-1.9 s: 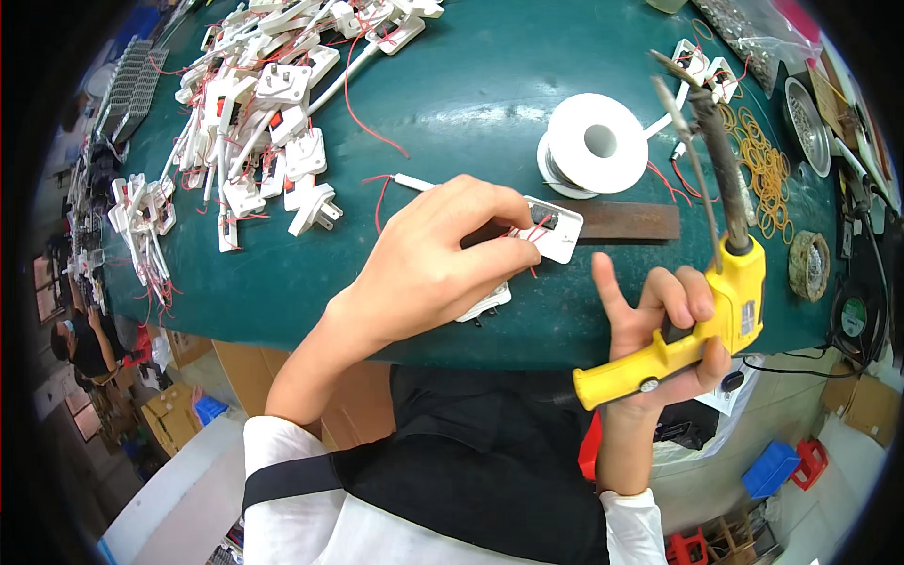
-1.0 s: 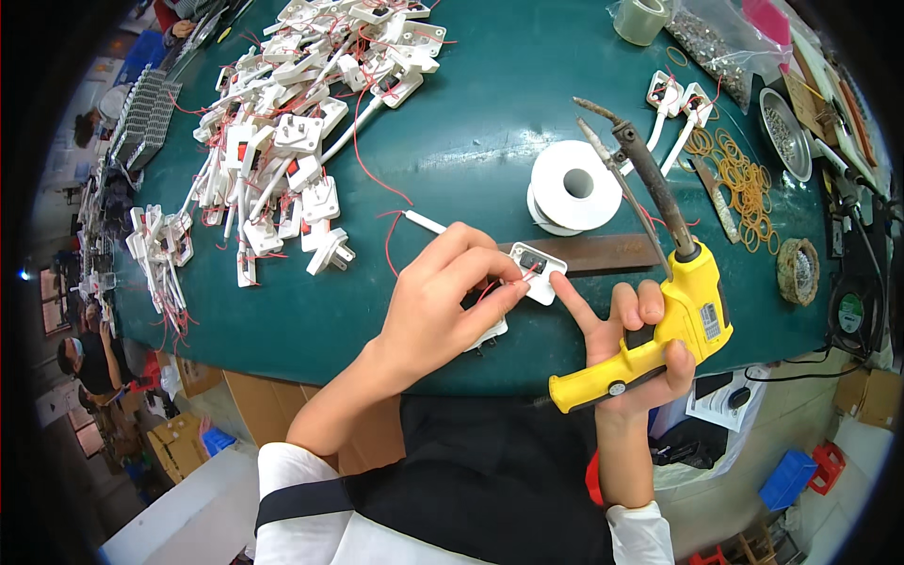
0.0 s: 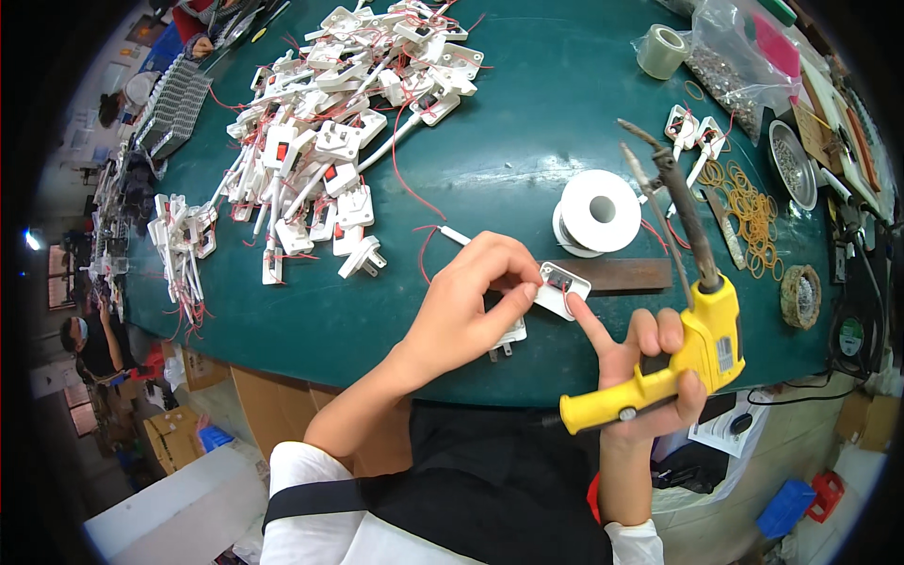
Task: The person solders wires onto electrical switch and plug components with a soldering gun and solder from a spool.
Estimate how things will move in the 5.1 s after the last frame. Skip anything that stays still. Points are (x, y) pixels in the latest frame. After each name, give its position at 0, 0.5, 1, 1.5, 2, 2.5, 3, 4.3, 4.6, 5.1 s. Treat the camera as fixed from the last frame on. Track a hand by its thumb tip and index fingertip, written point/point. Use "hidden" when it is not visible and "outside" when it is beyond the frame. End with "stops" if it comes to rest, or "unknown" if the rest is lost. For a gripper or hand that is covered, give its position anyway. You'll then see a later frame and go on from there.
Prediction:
yellow soldering gun: (710, 331) (704, 327) (707, 339) (711, 350) (715, 361) (717, 343) (710, 337) (671, 369) (727, 356) (702, 391)
white switch and plug assembly with tube and red wires: (558, 290) (554, 290) (557, 292) (559, 294) (555, 292) (559, 291) (558, 291) (555, 335) (584, 323) (558, 357)
left hand: (532, 293)/(532, 282) (499, 352)/(488, 316) (516, 367)/(499, 339) (517, 344)/(522, 334) (501, 317)/(515, 308) (526, 331)/(534, 319) (529, 291)/(534, 278) (539, 339)/(537, 331) (563, 338)/(562, 324) (537, 362)/(528, 359)

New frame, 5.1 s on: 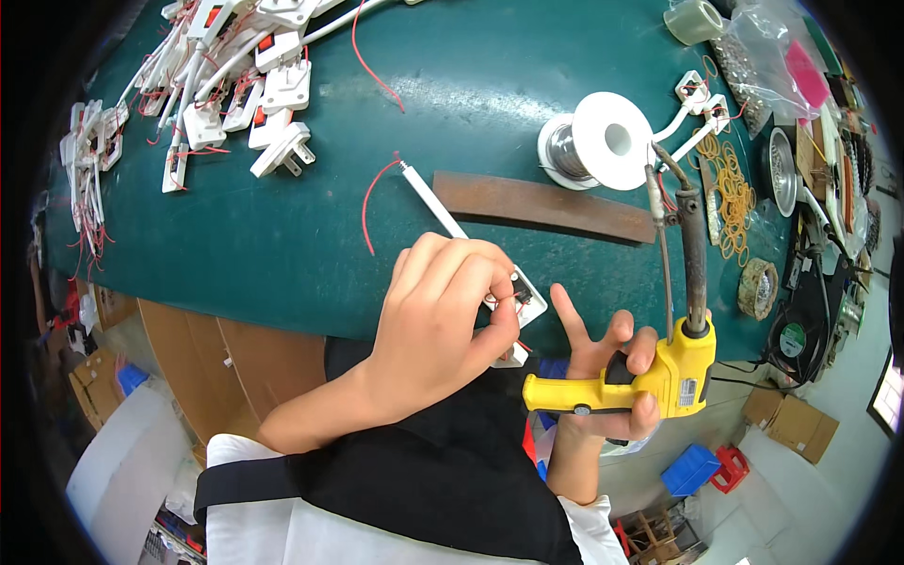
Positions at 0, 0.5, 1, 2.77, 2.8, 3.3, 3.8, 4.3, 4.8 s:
yellow soldering gun: (685, 364) (730, 422) (704, 428) (714, 418) (714, 418) (735, 429) (718, 354) (763, 354) (738, 318)
left hand: (498, 302)/(492, 299) (507, 305)/(506, 299) (503, 303)/(501, 297) (506, 302)/(501, 301) (506, 302)/(502, 301) (509, 304)/(504, 302) (509, 306)/(498, 306) (503, 301)/(494, 299) (502, 267)/(495, 249)
right hand: (647, 402)/(696, 309) (696, 464)/(741, 354) (671, 466)/(700, 366) (675, 459)/(705, 358) (676, 459)/(708, 358) (699, 469)/(734, 365) (706, 379)/(753, 345) (746, 371)/(755, 337) (725, 343)/(724, 312)

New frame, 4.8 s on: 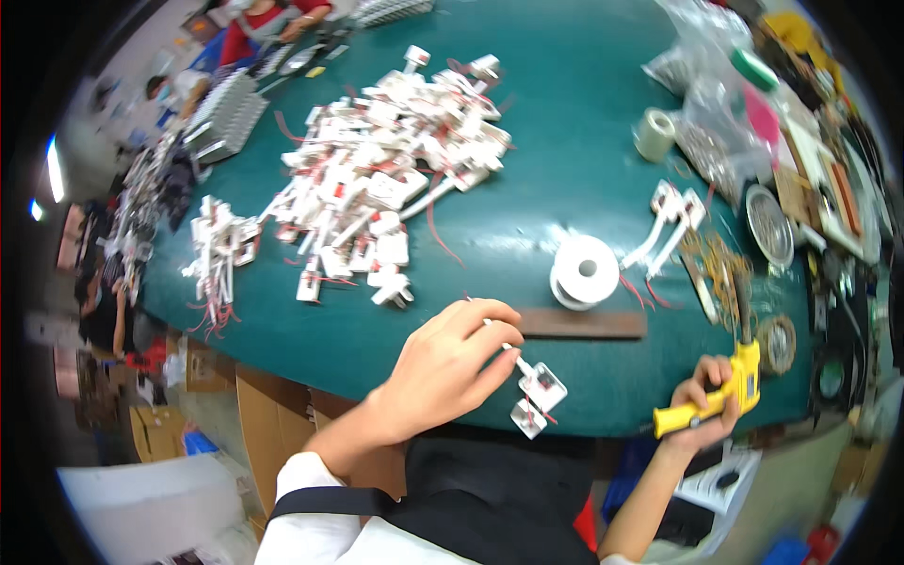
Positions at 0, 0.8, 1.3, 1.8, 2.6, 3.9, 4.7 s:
yellow soldering gun: (743, 373) (739, 355) (736, 345) (740, 361) (735, 369) (743, 377) (741, 379)
white switch and plug assembly with tube and red wires: (540, 386) (540, 386) (540, 386) (540, 386) (540, 386) (530, 355) (534, 353)
left hand: (511, 354)/(506, 344) (581, 427)/(583, 393) (606, 451)/(625, 423) (595, 464)/(624, 440) (553, 449)/(594, 427) (489, 351)/(502, 341) (527, 381)/(548, 368)

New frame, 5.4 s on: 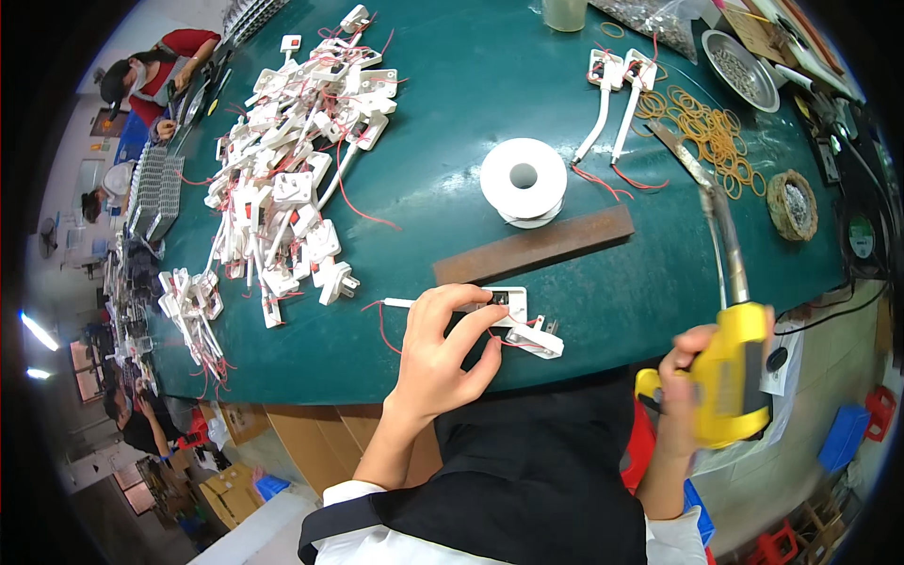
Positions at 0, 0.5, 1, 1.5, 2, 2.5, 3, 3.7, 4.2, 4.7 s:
yellow soldering gun: (734, 360) (578, 345) (598, 313) (589, 341) (607, 333) (615, 337) (760, 406) (701, 472) stops
white switch and plug assembly with tube and red wires: (504, 307) (511, 304) (515, 330) (521, 330) (538, 319) (555, 319) (565, 322) stops
left hand: (486, 339)/(501, 313) (499, 322)/(514, 306) (508, 316)/(503, 309) (507, 305)/(506, 299) (539, 336)/(536, 327) (555, 334)/(549, 329) (558, 337)/(553, 336) (563, 337)/(561, 337) stops
right hand: (675, 364)/(764, 306) (565, 349)/(609, 313) (576, 329)/(651, 277) (562, 345)/(632, 308) (580, 340)/(653, 302) (587, 340)/(663, 309) (730, 445)/(773, 339) (664, 503)/(711, 417) (661, 496)/(707, 414) (663, 493)/(705, 414)

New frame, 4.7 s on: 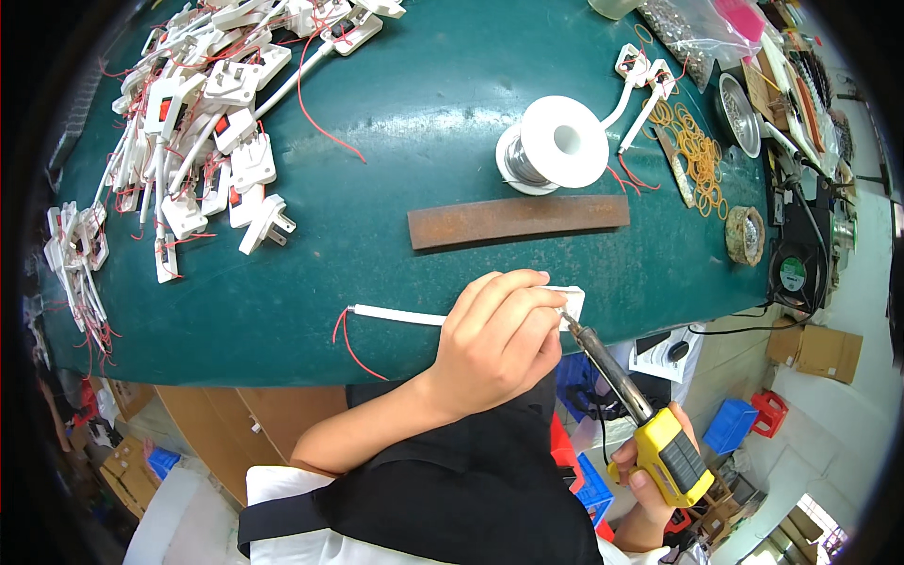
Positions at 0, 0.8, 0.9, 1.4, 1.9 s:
yellow soldering gun: (667, 449) (681, 461) (670, 457) (662, 454) (654, 465)
right hand: (636, 473)/(664, 402) (648, 488)/(681, 411) (639, 481)/(669, 409) (632, 477)/(657, 408) (618, 484)/(650, 417)

